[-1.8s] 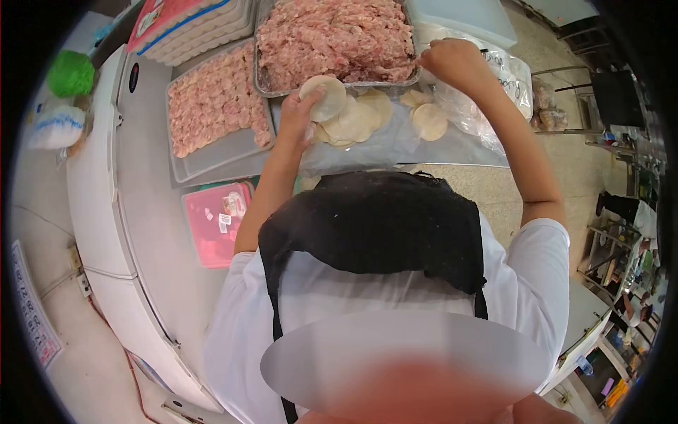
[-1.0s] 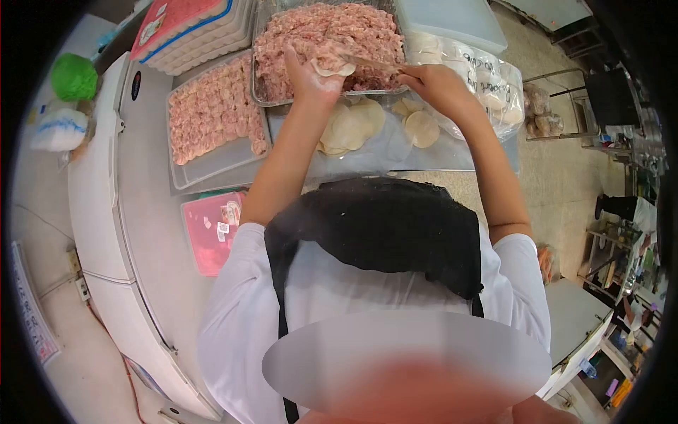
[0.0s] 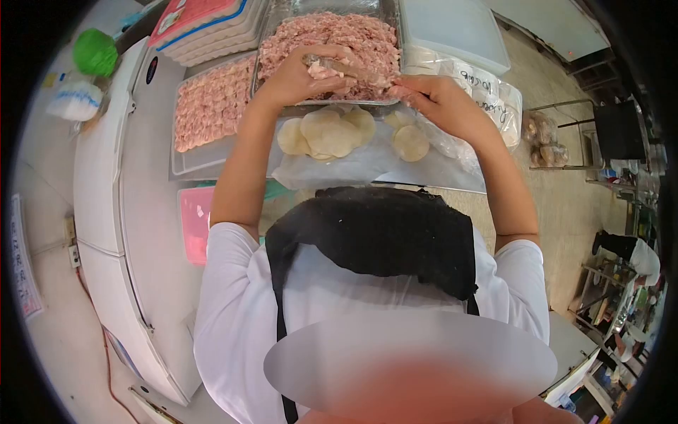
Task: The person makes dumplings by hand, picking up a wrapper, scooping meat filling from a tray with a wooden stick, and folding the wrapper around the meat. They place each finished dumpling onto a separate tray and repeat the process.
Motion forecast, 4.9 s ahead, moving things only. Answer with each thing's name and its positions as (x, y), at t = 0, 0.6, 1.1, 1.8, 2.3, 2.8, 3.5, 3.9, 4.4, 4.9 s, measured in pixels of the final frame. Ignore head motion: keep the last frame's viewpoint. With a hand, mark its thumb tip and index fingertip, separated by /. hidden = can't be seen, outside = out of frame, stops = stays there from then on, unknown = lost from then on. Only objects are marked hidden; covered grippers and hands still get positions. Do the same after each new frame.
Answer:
wooden filling stick: (360, 73) (380, 76) (365, 66) (316, 88) (307, 111) (395, 148) (399, 91) (391, 79) (382, 91) (368, 65)
round dumpling wrapper: (322, 70) (331, 71) (331, 69) (279, 97) (211, 144) (234, 133) hidden hidden hidden hidden
round dumpling wrapper: hidden hidden hidden hidden hidden hidden (318, 133) (336, 126) (328, 118) (303, 78)
left hand: (343, 85)/(345, 56) (344, 77)/(330, 60) (357, 81)/(342, 67) (300, 110)/(293, 92) (219, 154)/(212, 139) (245, 138)/(229, 116) (242, 137)/(234, 119) (338, 138)/(341, 124) (312, 117)/(315, 114) (287, 71)/(298, 61)
right hand: (399, 94)/(395, 86) (420, 87)/(419, 77) (408, 79)/(405, 69) (367, 98)/(368, 87) (337, 140)/(343, 127) (407, 189)/(412, 177) (427, 114)/(425, 101) (404, 80)/(407, 80) (395, 92)/(399, 91) (381, 73)/(381, 67)

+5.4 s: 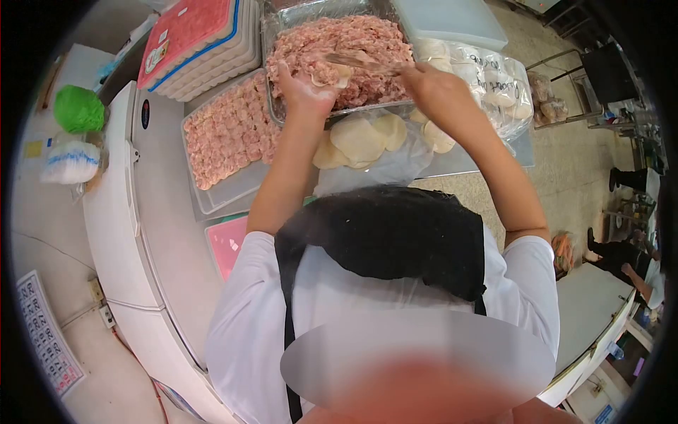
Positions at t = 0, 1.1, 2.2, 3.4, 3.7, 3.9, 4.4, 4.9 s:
wooden filling stick: (366, 64) (373, 78) (396, 64) (365, 130) (406, 139) (417, 147) (385, 148) (393, 144)
round dumpling wrapper: (331, 72) (321, 76) (342, 68) (249, 168) (263, 167) (269, 158) (263, 158) (257, 148)
left hand: (279, 60)/(314, 45) (343, 92)/(338, 70) (367, 83)/(347, 43) (259, 180)/(246, 169) (267, 176)/(251, 154) (271, 170)/(263, 148) (265, 170)/(261, 151) (245, 166)/(245, 149)
right hand: (405, 88)/(407, 84) (400, 88)/(393, 80) (442, 76)/(434, 63) (404, 157)/(400, 140) (427, 177)/(428, 161) (434, 184)/(436, 169) (410, 185)/(413, 168) (419, 180)/(421, 163)

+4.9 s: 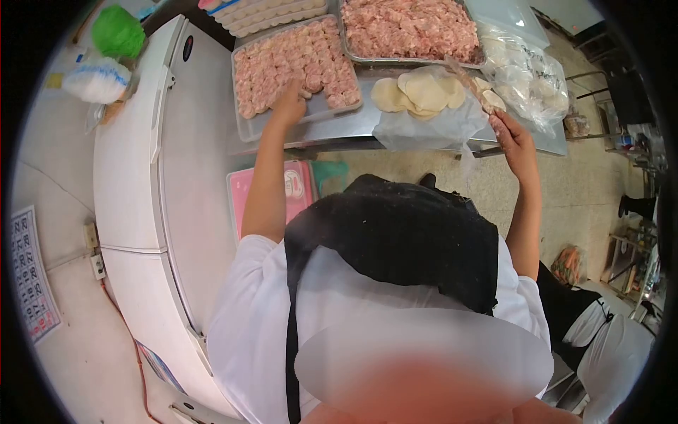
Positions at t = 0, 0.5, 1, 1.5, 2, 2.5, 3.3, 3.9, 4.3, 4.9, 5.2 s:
wooden filling stick: (471, 86) (497, 50) (488, 38) (469, 57) (436, 18) (439, 13) (456, 32) (468, 27) (460, 27) (472, 33) (435, 24)
round dumpling wrapper: hidden (467, 88) (464, 85) (447, 57) outside (406, 8) (430, 17) (439, 6) (440, 15) (440, 28) (361, 33)
left hand: (299, 99)/(301, 84) (395, 86)/(395, 75) (462, 96)/(458, 91) (427, 52)/(425, 46) outside outside (436, 33)/(425, 20) (448, 26)/(434, 5) (456, 27)/(433, 20) (452, 44)/(427, 23) (385, 50)/(362, 38)
right hand: (494, 119)/(492, 110) (517, 52)/(525, 57) (500, 44)/(501, 43) (484, 62)/(486, 64) (453, 33)/(452, 38) (470, 35)/(468, 29) (479, 42)/(470, 38) (492, 42)/(482, 36) (487, 47)/(481, 39) (507, 48)/(501, 42) (475, 42)/(466, 33)

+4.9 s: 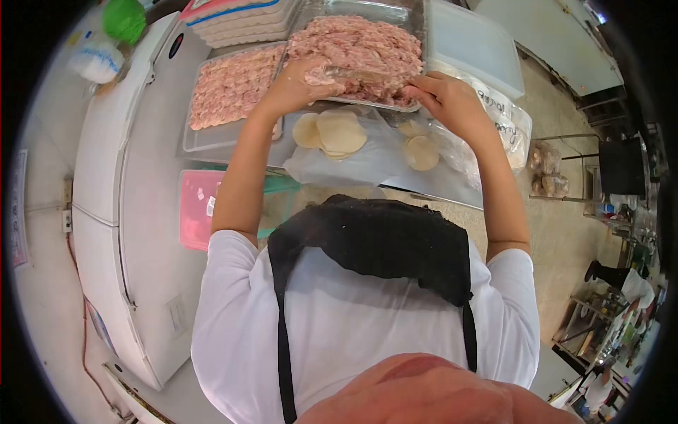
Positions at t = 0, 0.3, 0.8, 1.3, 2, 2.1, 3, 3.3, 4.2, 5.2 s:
wooden filling stick: (371, 75) (323, 69) (356, 96) (372, 82) (418, 85) (414, 91) (385, 69) (364, 37) (394, 57) (413, 73)
round dumpling wrapper: (320, 74) (242, 85) (238, 123) (248, 118) hidden hidden hidden hidden hidden hidden
round dumpling wrapper: (340, 129) (340, 129) (340, 129) (340, 129) (337, 126) (335, 122) (311, 55) (336, 47) (337, 52) (351, 68)
left hand: (342, 90)/(330, 64) (261, 100)/(256, 84) (243, 127)/(230, 110) (249, 124)/(243, 104) (331, 126)/(328, 122) (330, 122)/(326, 119) (289, 46)/(309, 41) (300, 29)/(333, 30) (334, 43)/(343, 32) (371, 81)/(364, 50)
right hand: (411, 92)/(413, 84) (358, 87)/(360, 76) (375, 127)/(379, 120) (393, 105)/(396, 104) (446, 83)/(447, 84) (430, 93)/(431, 93) (401, 78)/(400, 84) (374, 59)/(371, 59) (419, 68)/(410, 65) (448, 88)/(446, 83)

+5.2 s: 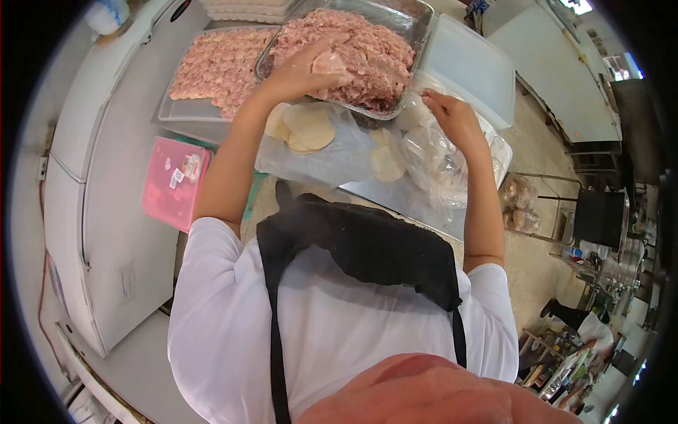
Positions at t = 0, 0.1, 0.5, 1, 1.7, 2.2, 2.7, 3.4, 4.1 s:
wooden filling stick: (394, 81) (384, 76) (327, 71) (261, 70) (337, 96) (373, 102) (376, 109) (362, 102) (352, 71)
round dumpling wrapper: (329, 65) (325, 69) (298, 65) (182, 78) (208, 98) hidden hidden hidden hidden
round dumpling wrapper: (308, 125) (308, 125) (308, 125) (308, 125) (308, 125) (308, 125) (311, 126) (313, 106) (329, 55)
left hand: (344, 81)/(347, 49) (342, 89)/(351, 58) (314, 83)/(312, 50) (190, 91)/(196, 72) (215, 101)/(208, 78) (301, 118)/(305, 105) (309, 120)/(307, 116) (303, 95)/(306, 97) (296, 23)/(326, 24)
right hand: (426, 102)/(427, 98) (423, 103)/(419, 94) (368, 95)/(375, 89) (278, 98)/(290, 89) (346, 122)/(352, 122) (386, 104)/(388, 104) (393, 116)/(394, 116) (383, 110)/(388, 119) (355, 87)/(354, 90)

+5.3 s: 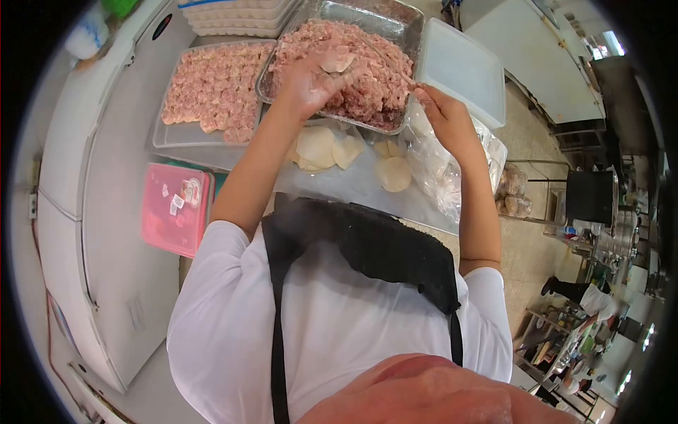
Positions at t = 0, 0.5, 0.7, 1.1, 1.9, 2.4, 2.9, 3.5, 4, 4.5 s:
wooden filling stick: (390, 73) (352, 75) (352, 73) (385, 99) (330, 107) (314, 119) (348, 134) (412, 101) (406, 96) (384, 101)
round dumpling wrapper: (337, 64) (330, 64) (331, 63) (348, 86) (279, 97) (172, 117) (200, 120) hidden hidden hidden
round dumpling wrapper: hidden (316, 144) (316, 144) (316, 144) (316, 144) (316, 144) (316, 144) (316, 144) (321, 141) (306, 121)
left hand: (328, 45)/(340, 40) (337, 78)/(342, 57) (339, 78)/(335, 56) (366, 113)/(377, 81) (293, 122)/(282, 92) (171, 130)/(166, 112) (201, 130)/(189, 103) (219, 119)/(218, 98) (348, 151)/(351, 141) (295, 110)/(304, 107)
right hand: (419, 93)/(416, 89) (386, 96)/(389, 89) (391, 99)/(393, 88) (419, 129)/(414, 118) (371, 135)/(374, 120) (332, 154)/(339, 144) (355, 176)/(358, 166) (426, 103)/(444, 111) (422, 104)/(428, 105) (397, 104)/(404, 105)

